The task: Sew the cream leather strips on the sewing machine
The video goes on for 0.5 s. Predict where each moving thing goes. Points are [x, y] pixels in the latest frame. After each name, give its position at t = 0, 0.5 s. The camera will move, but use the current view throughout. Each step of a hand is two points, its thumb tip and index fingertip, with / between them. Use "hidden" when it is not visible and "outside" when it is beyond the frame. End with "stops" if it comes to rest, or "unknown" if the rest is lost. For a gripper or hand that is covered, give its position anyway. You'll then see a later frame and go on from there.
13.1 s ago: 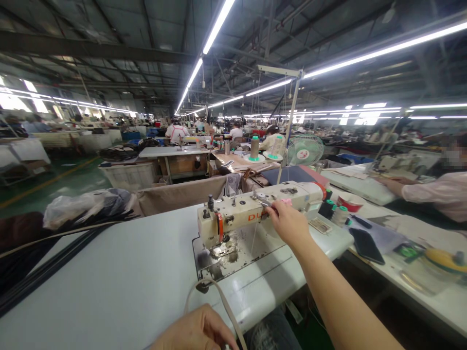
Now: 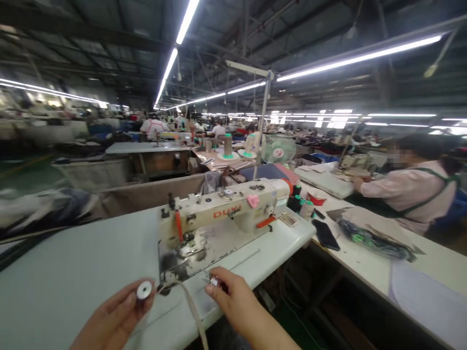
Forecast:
metal thread snips: [213, 281] [171, 287]
right hand: [208, 285]/[208, 284] [171, 295]/[185, 302]

